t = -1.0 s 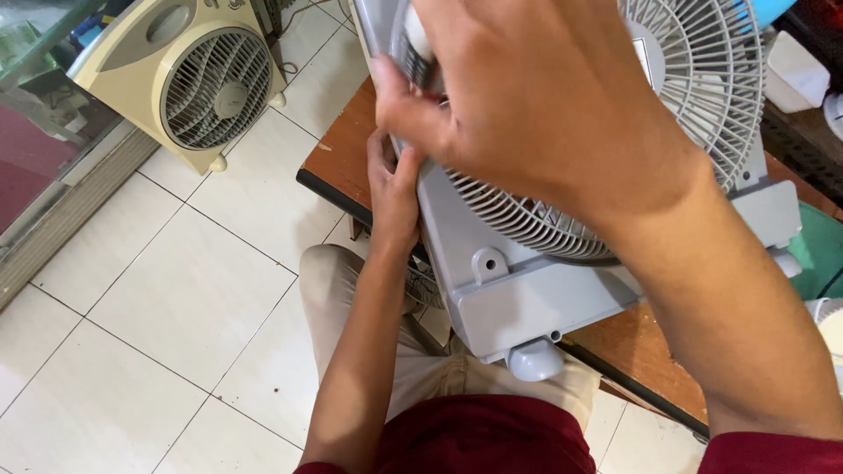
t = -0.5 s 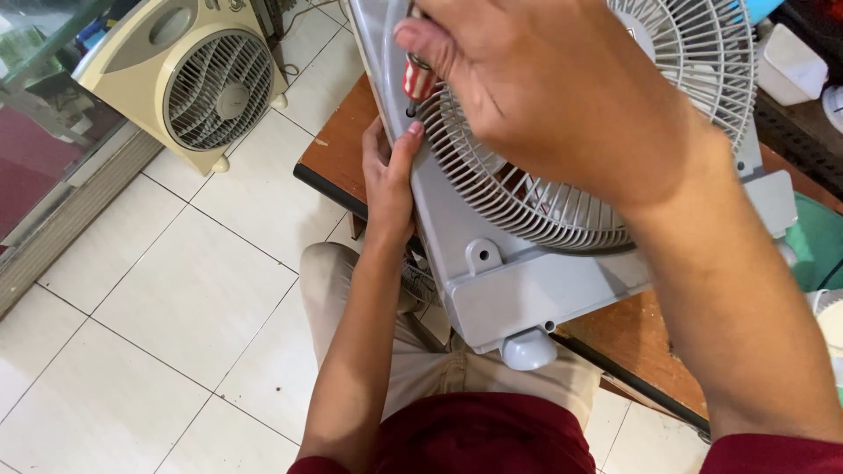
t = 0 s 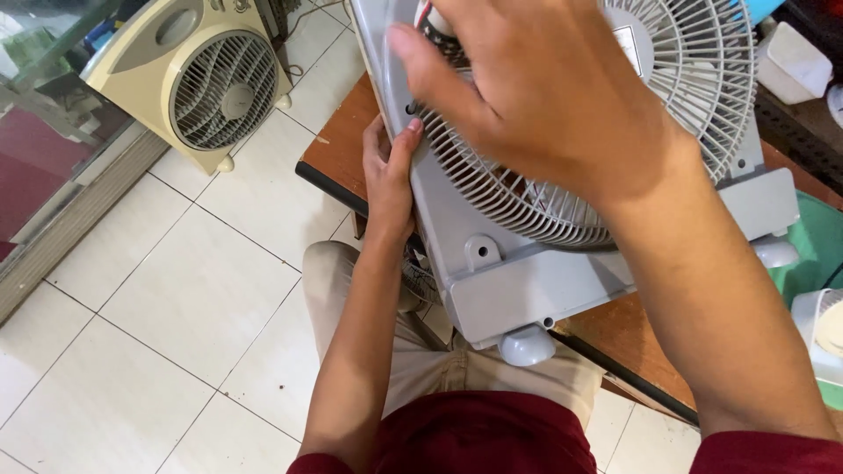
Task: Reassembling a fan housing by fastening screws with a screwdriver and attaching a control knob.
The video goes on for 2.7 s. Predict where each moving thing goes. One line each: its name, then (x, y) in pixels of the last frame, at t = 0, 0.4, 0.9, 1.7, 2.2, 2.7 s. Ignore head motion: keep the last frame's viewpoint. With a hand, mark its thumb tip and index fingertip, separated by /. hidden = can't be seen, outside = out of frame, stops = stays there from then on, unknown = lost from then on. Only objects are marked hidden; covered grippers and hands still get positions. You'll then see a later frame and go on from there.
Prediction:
screwdriver with red, white and black handle: (439, 34) (417, 58) (434, 43) (421, 49) (430, 43) (425, 37)
left hand: (414, 123)/(399, 109) (414, 123)/(398, 108) (414, 122)/(398, 108) (413, 125)/(404, 106) (422, 164)/(373, 108) (416, 163)/(375, 107)
right hand: (430, 33)/(448, 61) (409, 40)/(425, 37) (395, 40)/(441, 44) (403, 62)/(414, 57) (404, 27)/(434, 18) (387, 29)/(423, 16)

